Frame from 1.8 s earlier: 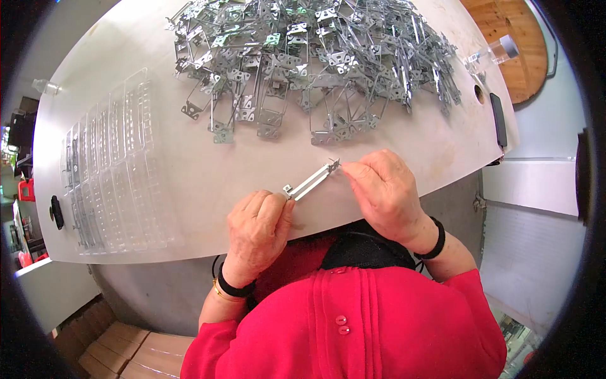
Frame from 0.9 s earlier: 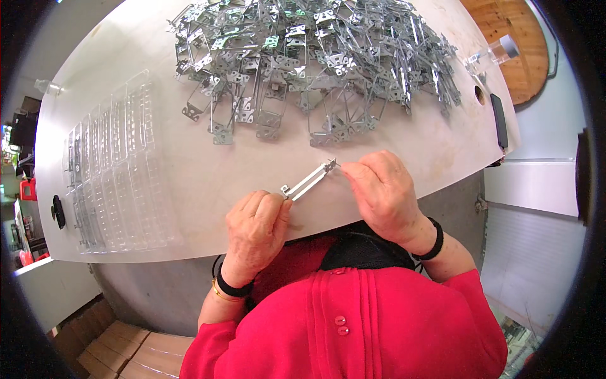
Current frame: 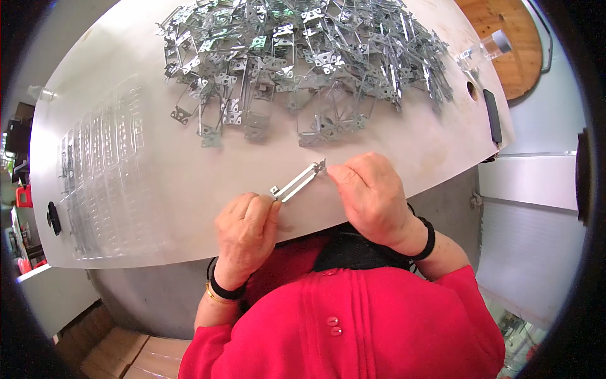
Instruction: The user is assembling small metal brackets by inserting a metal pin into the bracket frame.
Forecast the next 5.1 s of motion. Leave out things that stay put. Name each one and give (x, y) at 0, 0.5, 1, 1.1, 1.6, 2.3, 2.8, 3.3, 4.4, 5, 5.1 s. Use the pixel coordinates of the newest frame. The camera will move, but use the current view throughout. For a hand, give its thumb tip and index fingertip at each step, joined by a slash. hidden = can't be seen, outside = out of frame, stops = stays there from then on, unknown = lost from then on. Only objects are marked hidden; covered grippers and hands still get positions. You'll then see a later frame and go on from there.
right hand: (345, 187)/(338, 168) (350, 185)/(343, 171) (354, 180)/(347, 168) (354, 179)/(347, 167) (349, 179)/(345, 168) (346, 174)/(345, 166) (345, 181)/(344, 173) (340, 182)/(339, 172) (334, 177)/(333, 168) (343, 179)/(345, 171) (343, 178)/(344, 170)

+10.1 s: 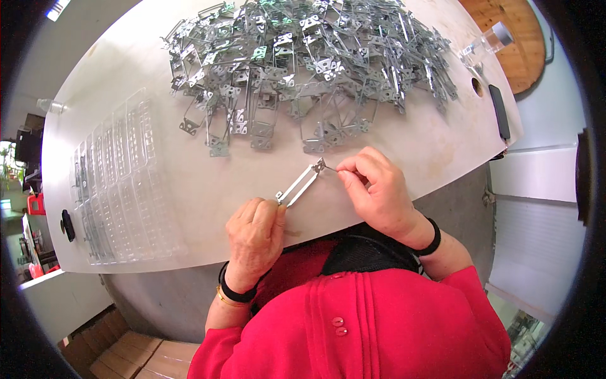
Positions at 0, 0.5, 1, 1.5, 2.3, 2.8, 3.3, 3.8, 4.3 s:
silver metal bracket: (300, 186) (292, 190) (288, 197) (299, 195) (256, 205) (264, 213) (254, 233) (92, 278) (85, 244)
thin metal pin: (331, 169) (336, 168) (346, 160) (382, 142) (416, 122) (413, 129) (411, 123) (410, 113) (411, 111)
left hand: (281, 208)/(274, 213) (290, 208)/(282, 212) (298, 203)/(291, 204) (306, 202)/(298, 194) (269, 221)/(266, 207) (261, 224)/(250, 211) (267, 217)/(261, 213) (94, 266)/(98, 267) (97, 225)/(101, 231)
right hand: (345, 175)/(345, 172) (351, 170)/(350, 168) (358, 163)/(357, 164) (396, 145)/(395, 145) (423, 125)/(422, 131) (422, 133)/(418, 134) (423, 128)/(419, 130) (422, 120)/(417, 120) (422, 120)/(418, 119)

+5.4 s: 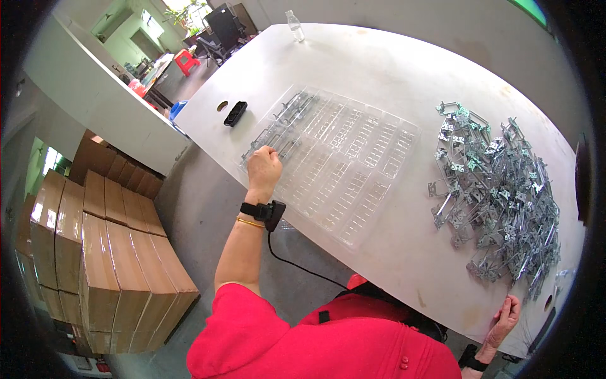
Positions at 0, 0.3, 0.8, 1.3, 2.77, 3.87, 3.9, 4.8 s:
silver metal bracket: (273, 150) (274, 151) (273, 164) hidden hidden hidden hidden hidden
left hand: (274, 152)/(273, 152) (273, 155)/(267, 149) (432, 251)/(412, 258) unknown

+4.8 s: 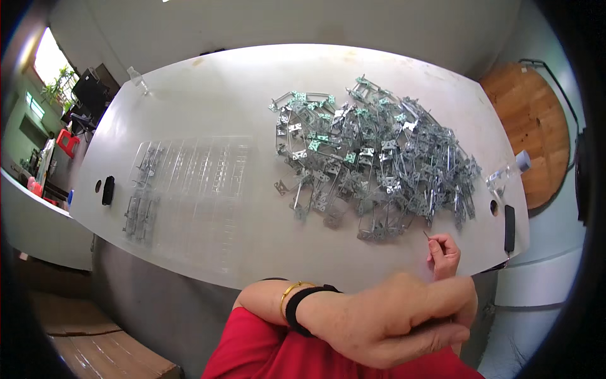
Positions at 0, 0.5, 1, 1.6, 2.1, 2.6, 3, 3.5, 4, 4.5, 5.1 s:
silver metal bracket: hidden hidden hidden (287, 175) (287, 174) (303, 212) (323, 266) (322, 256) (326, 255) (326, 256) (327, 269)
left hand: (448, 337)/(449, 329) (312, 233)/(304, 239) (287, 179)/(280, 178) (288, 172)/(284, 170) (284, 175)/(281, 175) (292, 228)/(298, 226) (298, 287)/(309, 282) (304, 275)/(309, 260) (318, 277)/(320, 264) (319, 292)/(321, 265) (313, 298)/(324, 281)

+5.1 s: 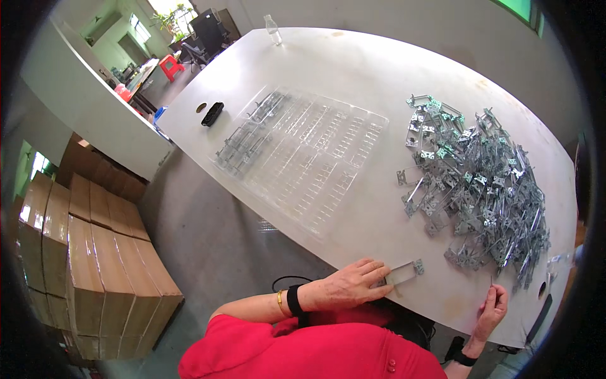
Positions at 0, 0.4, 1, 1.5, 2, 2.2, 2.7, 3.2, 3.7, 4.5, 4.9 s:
thin metal pin: (491, 280) (491, 280) (490, 282) (490, 282) (457, 279) (446, 269) (436, 264) (437, 267) stops
silver metal bracket: (401, 274) (401, 275) (407, 265) (405, 260) (412, 258) (412, 258) (414, 261) (413, 262) stops
left hand: (374, 296)/(393, 284) (373, 297)/(392, 286) (384, 273)/(397, 258) (386, 262)/(390, 252) (394, 260)/(397, 251) (395, 260)/(398, 252) (396, 260)/(401, 253) stops
right hand: (493, 289)/(491, 288) (493, 289)/(490, 289) (492, 291)/(491, 289) (490, 290)/(490, 288) (461, 288)/(463, 286) (449, 281)/(453, 277) (437, 273)/(442, 266) (437, 276)/(441, 273) (434, 277)/(439, 275) stops

